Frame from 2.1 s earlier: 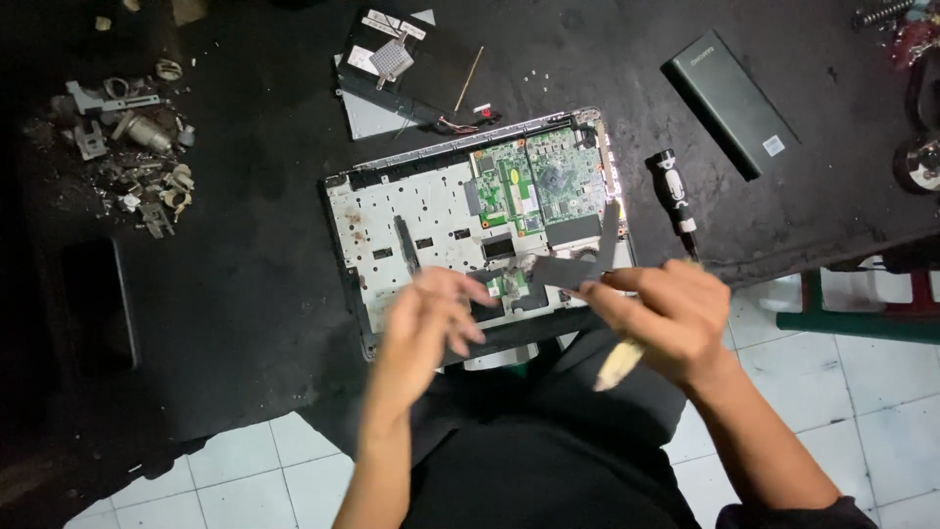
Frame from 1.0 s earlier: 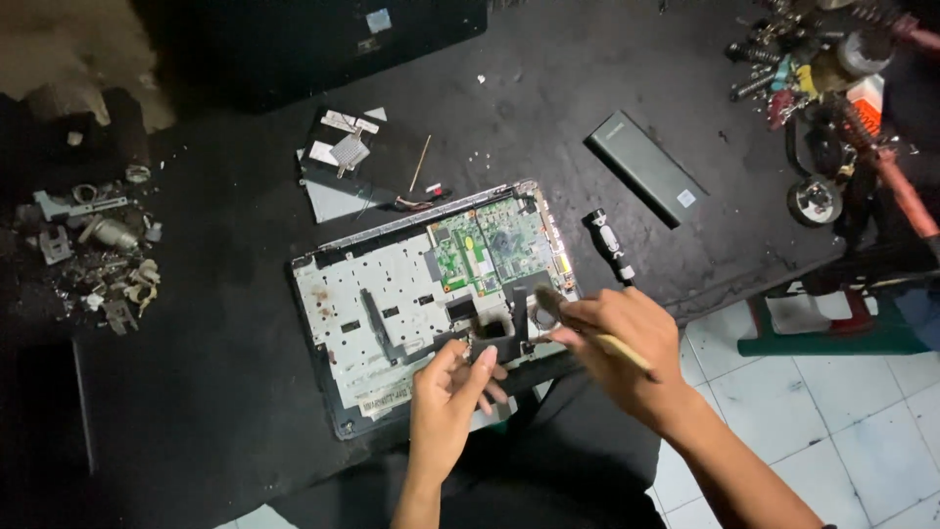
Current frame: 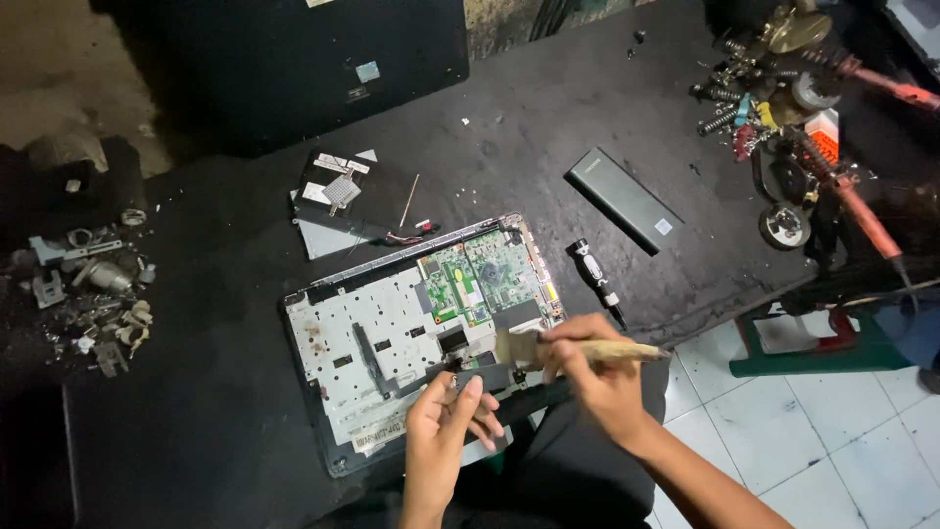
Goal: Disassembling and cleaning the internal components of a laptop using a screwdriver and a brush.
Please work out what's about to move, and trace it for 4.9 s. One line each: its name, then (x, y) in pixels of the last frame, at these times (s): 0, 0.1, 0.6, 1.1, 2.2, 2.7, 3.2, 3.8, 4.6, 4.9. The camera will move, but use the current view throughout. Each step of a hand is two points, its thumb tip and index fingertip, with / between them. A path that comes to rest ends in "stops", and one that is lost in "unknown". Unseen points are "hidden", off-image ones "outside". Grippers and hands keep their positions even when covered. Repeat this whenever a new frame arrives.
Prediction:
wooden-handled paintbrush: (580, 350) (583, 354) (591, 341) (587, 345) (572, 376) (566, 365) (539, 323) (568, 283) (580, 318) (565, 337)
black L-shaped laptop speaker: (489, 378) (489, 378) (486, 373) (484, 373) (473, 376) (488, 373) (490, 368) (474, 357) stops
left hand: (476, 382)/(474, 403) (476, 381)/(477, 405) (471, 381)/(469, 394) (470, 381)/(469, 399) (474, 370)/(473, 393) (475, 379)/(481, 383) (471, 374)/(483, 394) (474, 373)/(474, 376) (472, 373)/(466, 372) (464, 373)/(467, 371)
right hand: (559, 344)/(547, 339) (565, 344)/(551, 345) (581, 337)/(568, 326) (571, 341)/(555, 334) (543, 376)/(538, 368) (520, 371)/(525, 357) (514, 339)/(491, 314) (550, 297)/(535, 298) (553, 315)/(558, 304) (541, 340)/(537, 329)

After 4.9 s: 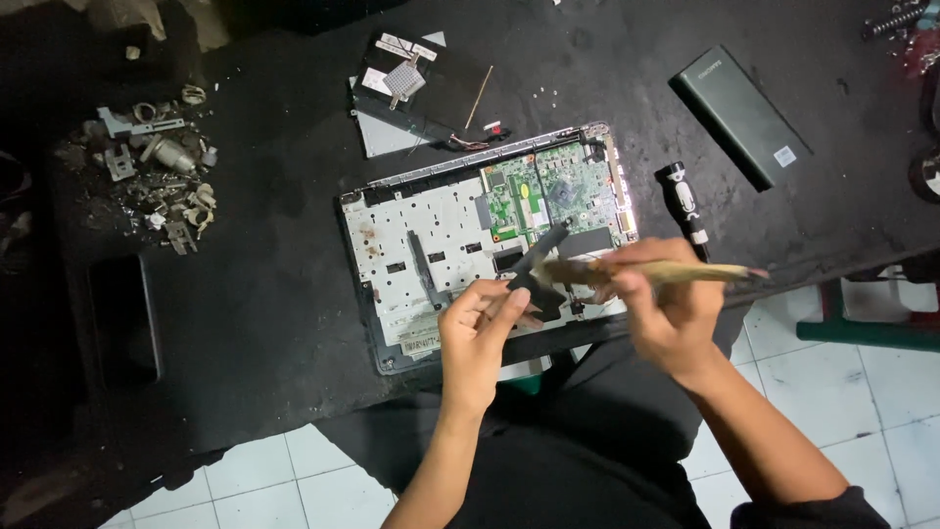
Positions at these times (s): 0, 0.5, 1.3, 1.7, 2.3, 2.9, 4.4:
wooden-handled paintbrush: (646, 272) (620, 321) (618, 296) (600, 300) (599, 211) (469, 296) (662, 345)
black L-shaped laptop speaker: (535, 279) (503, 276) (529, 277) (520, 276) (389, 321) (362, 343) outside
narrow black speaker bar with wire: (423, 269) (423, 269) (423, 269) (423, 269) (423, 269) (433, 246) outside
left hand: (522, 297)/(526, 295) (508, 293)/(500, 297) (536, 299)/(532, 307) (527, 302)/(528, 303) (388, 337)/(392, 332) (359, 361)/(346, 335) outside
right hand: (617, 272)/(613, 259) (578, 314)/(582, 297) (586, 287)/(593, 273) (561, 295)/(566, 284) (602, 208)/(592, 218) (475, 292)/(467, 276) (632, 337)/(621, 339)

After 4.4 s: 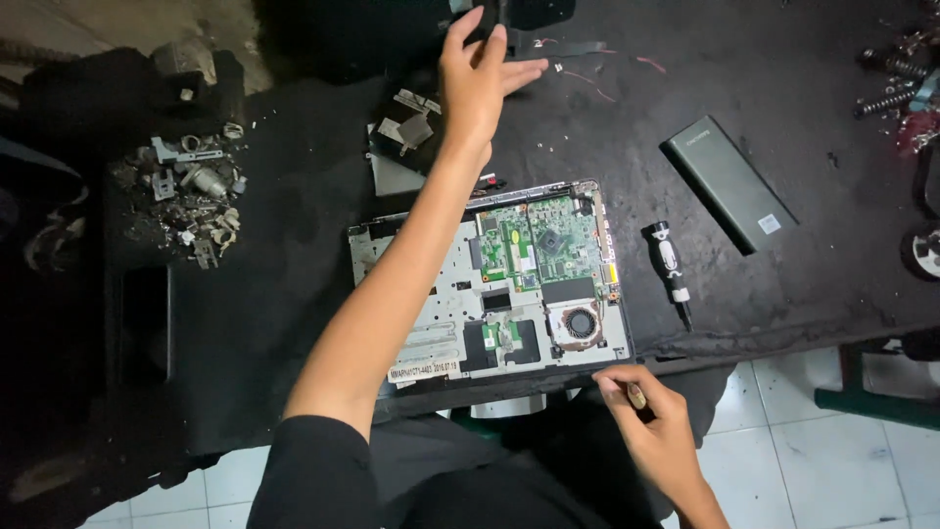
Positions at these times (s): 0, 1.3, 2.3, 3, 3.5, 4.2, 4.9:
black L-shaped laptop speaker: (496, 26) (522, 82) stops
narrow black speaker bar with wire: (570, 49) (575, 82) (562, 99) stops
left hand: (499, 35)/(481, 9) (561, 118)/(572, 112) (523, 150)/(558, 144) (536, 144)/(531, 139) (539, 145)/(531, 145) (538, 148)/(533, 145) (550, 154)/(543, 152)

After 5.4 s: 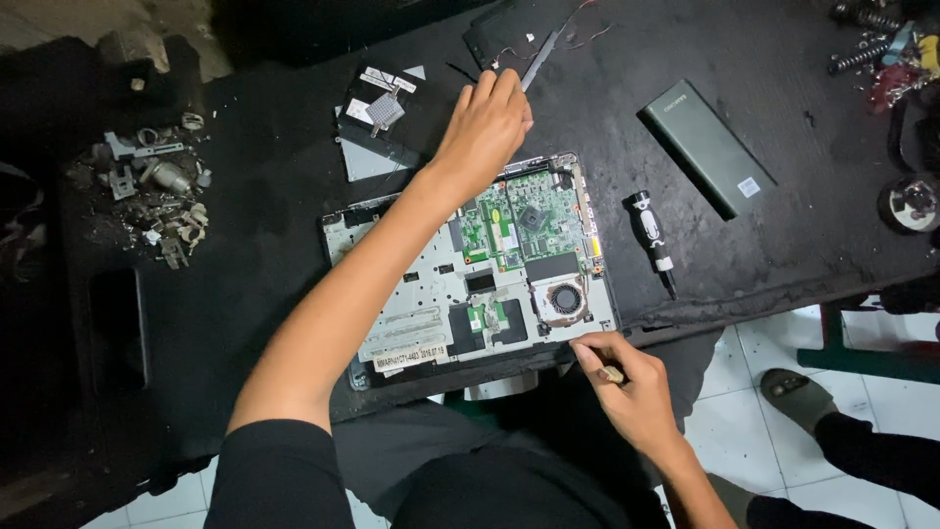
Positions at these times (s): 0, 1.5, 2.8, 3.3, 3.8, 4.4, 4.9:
wooden-handled paintbrush: (609, 375) (703, 204) (668, 225) stops
black and white screwdriver: (652, 240) (652, 240) (652, 240) (652, 240) (660, 236) (680, 259) (652, 314)
left hand: (523, 118)/(519, 122) (576, 299)/(563, 263) (580, 285)/(581, 255) (575, 283)/(579, 259) (564, 276)/(562, 264) (537, 307)/(554, 271) (542, 308)/(556, 266)
right hand: (580, 355)/(574, 354) (681, 215)/(717, 228) (594, 258)/(588, 256) (593, 260)/(586, 260) (634, 233)/(665, 224) (672, 266)/(717, 201) (616, 313)/(670, 292)

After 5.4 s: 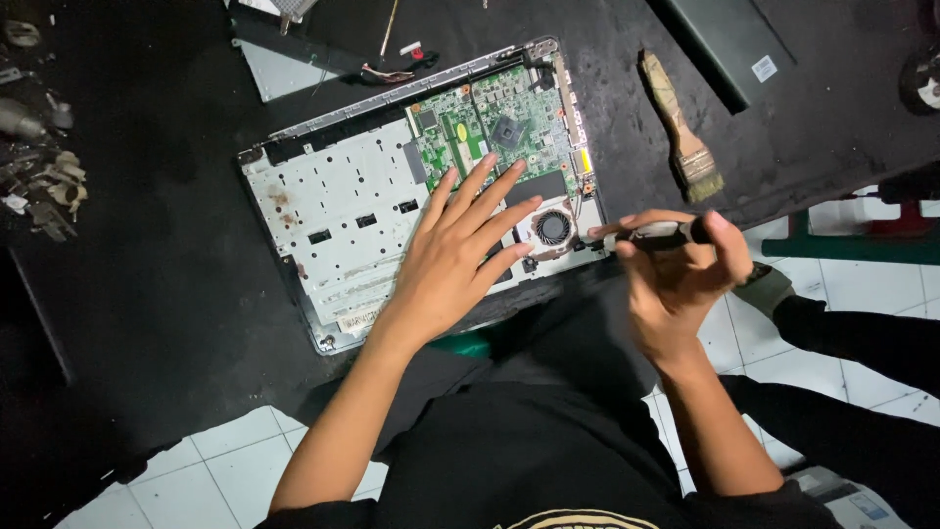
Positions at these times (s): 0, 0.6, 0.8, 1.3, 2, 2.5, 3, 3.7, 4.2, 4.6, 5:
black and white screwdriver: (655, 235) (623, 254) (627, 252) (631, 253) (635, 258) (625, 263) (636, 261) (703, 249) (706, 250) (719, 235) (686, 246)
tiny silver screw: hidden hidden hidden hidden hidden hidden hidden (586, 252) (568, 256) (542, 175) (519, 105)
left hand: (529, 247)/(542, 198) (529, 247)/(542, 198) (529, 247)/(540, 197) (528, 248)/(540, 196) (529, 248)/(542, 199) (528, 248)/(540, 198) (529, 250)/(541, 199) (515, 240)/(525, 217) (554, 260)/(559, 256) (564, 236)/(568, 227) outside
right hand: (626, 241)/(702, 226) (594, 259)/(641, 250) (610, 265)/(648, 253) (595, 255)/(660, 255) (591, 256)/(666, 264) (583, 272)/(658, 273) (608, 263)/(664, 269) (665, 248)/(791, 241) (665, 252)/(805, 237) (680, 236)/(828, 225) (654, 254)/(777, 236)

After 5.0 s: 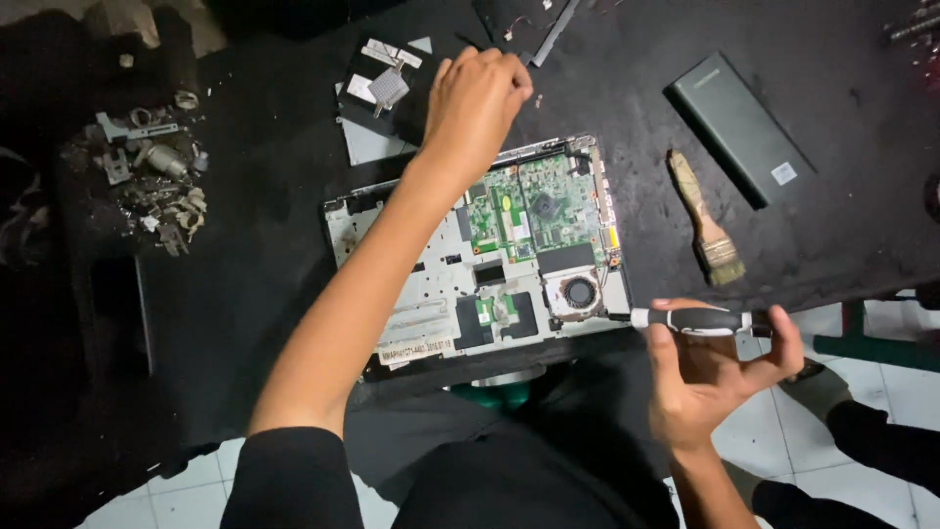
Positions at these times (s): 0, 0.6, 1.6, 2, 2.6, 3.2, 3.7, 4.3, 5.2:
black and white screwdriver: (696, 320) (689, 317) (566, 333) (566, 331) (570, 333) (580, 334) (581, 334) (578, 336) (586, 338)
tiny silver screw: (555, 186) (535, 100) stops
left hand: (525, 94)/(525, 97) (561, 172)/(563, 161) (561, 288)/(573, 261) stops
right hand: (661, 323)/(766, 317) (658, 318)/(750, 318) (552, 341)/(575, 333) (550, 331)/(575, 323) (545, 340)/(574, 329) (557, 338)/(604, 333) (557, 343)/(601, 332) (555, 335)/(597, 335) (558, 336)/(608, 342)

